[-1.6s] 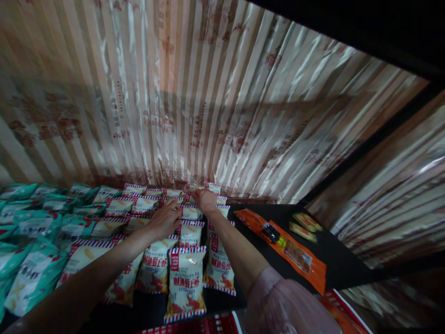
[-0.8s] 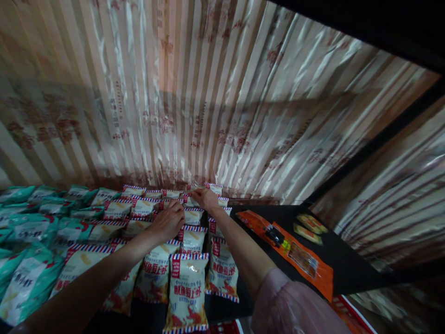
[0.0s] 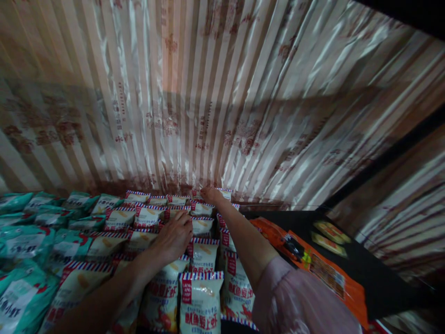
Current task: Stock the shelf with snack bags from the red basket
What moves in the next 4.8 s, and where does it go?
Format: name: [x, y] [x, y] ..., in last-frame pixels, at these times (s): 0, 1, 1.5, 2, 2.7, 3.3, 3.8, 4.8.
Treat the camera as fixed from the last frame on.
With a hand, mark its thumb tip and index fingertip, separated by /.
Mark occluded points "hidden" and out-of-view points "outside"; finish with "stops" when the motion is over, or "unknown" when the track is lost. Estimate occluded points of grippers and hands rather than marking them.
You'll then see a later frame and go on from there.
white shrimp snack bag with striped edges: [201, 306] [201, 306] [195, 305] [194, 292] [197, 281] stops
left hand: [192, 231]/[193, 235] [196, 242]/[200, 245] outside outside outside outside outside outside/[217, 328]
right hand: [201, 193]/[200, 193] [221, 195]/[217, 189] outside outside/[216, 316] outside/[217, 302] outside/[216, 319] outside/[211, 322] outside/[242, 317]

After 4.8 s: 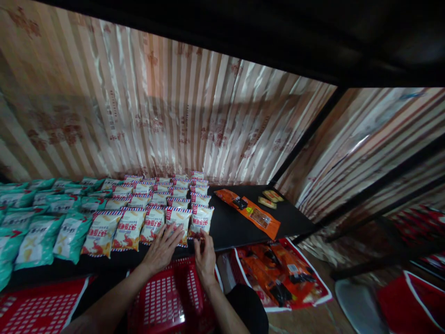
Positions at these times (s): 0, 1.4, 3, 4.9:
left hand: [175, 245]/[185, 233] [176, 246]/[187, 235] [193, 241]/[200, 231] [193, 239]/[198, 230]
right hand: [198, 240]/[200, 231] [199, 230]/[206, 220] [209, 213]/[205, 207] [210, 190]/[202, 188]

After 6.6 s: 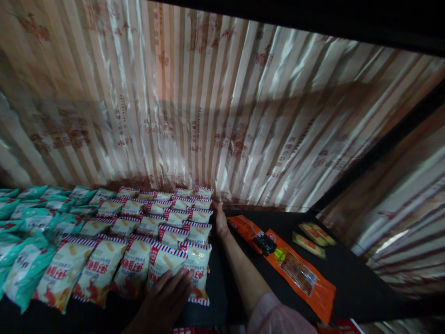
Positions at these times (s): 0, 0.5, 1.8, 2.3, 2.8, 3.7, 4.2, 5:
white shrimp snack bag with striped edges: [165, 268] [165, 268] [158, 282] stops
white shrimp snack bag with striped edges: [197, 271] [197, 272] [190, 279] stops
orange and black snack bag: [252, 235] [252, 235] [245, 236] [272, 297] outside hidden hidden outside
left hand: [182, 304]/[192, 287] [182, 304]/[192, 286] outside/[206, 328] outside outside unknown
right hand: [221, 201]/[209, 200] [219, 200]/[205, 202] [244, 243]/[247, 224] [273, 304]/[273, 270] outside unknown

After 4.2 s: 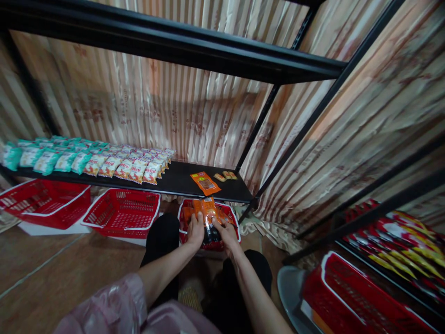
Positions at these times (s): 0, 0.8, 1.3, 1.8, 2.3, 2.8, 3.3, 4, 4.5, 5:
orange and black snack bag: [207, 219] [213, 204] [199, 193] [196, 192] [197, 193] [196, 193] [190, 189] [194, 185] [194, 185] [193, 179]
left hand: [201, 213]/[201, 215] [201, 194]/[202, 197] [190, 187]/[189, 189] [189, 187]/[188, 189] [185, 196]/[185, 195] [184, 193]/[188, 194] [184, 192]/[185, 190] [191, 189]/[191, 190] [188, 188]/[187, 191] [188, 186]/[184, 186]
right hand: [213, 218]/[211, 217] [218, 200]/[215, 203] [207, 190]/[205, 192] [202, 189]/[199, 193] [202, 185]/[203, 185] [197, 184]/[194, 183] [206, 174]/[202, 179] [199, 184]/[197, 185] [197, 183]/[195, 185] [195, 182]/[196, 180]

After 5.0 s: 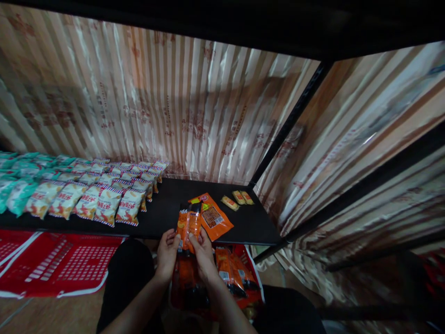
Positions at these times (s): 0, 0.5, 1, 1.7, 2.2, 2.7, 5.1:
orange and black snack bag: [188, 225] [192, 218] [186, 207] [183, 203] [188, 189] [184, 181] [171, 176]
left hand: [180, 234]/[175, 231] [189, 226]/[187, 221] [189, 217]/[190, 213] [182, 206]/[184, 204] [186, 190]/[187, 190] [179, 182]/[176, 183] unknown
right hand: [191, 233]/[193, 224] [191, 229]/[197, 217] [184, 232]/[188, 214] [190, 209]/[194, 203] [189, 196]/[188, 195] [184, 186]/[185, 187] [179, 183]/[182, 180]

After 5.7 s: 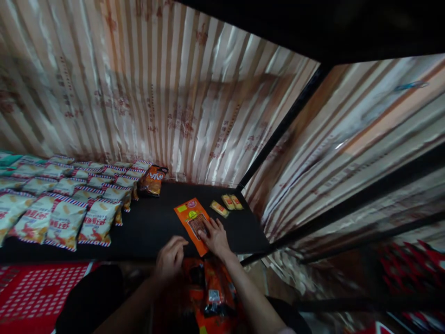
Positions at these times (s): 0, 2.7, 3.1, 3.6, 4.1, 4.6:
orange and black snack bag: hidden [165, 294] [161, 304] [163, 298] [164, 299] [169, 299]
left hand: [183, 247]/[190, 244] [162, 297]/[154, 280] [155, 312]/[152, 289] [162, 314]/[154, 285] [158, 317]/[151, 284] [168, 319]/[157, 283]
right hand: [201, 231]/[205, 218] [189, 312]/[194, 285] [188, 313]/[193, 286] [187, 315]/[192, 288] [187, 312]/[192, 287] [192, 295]/[184, 295]

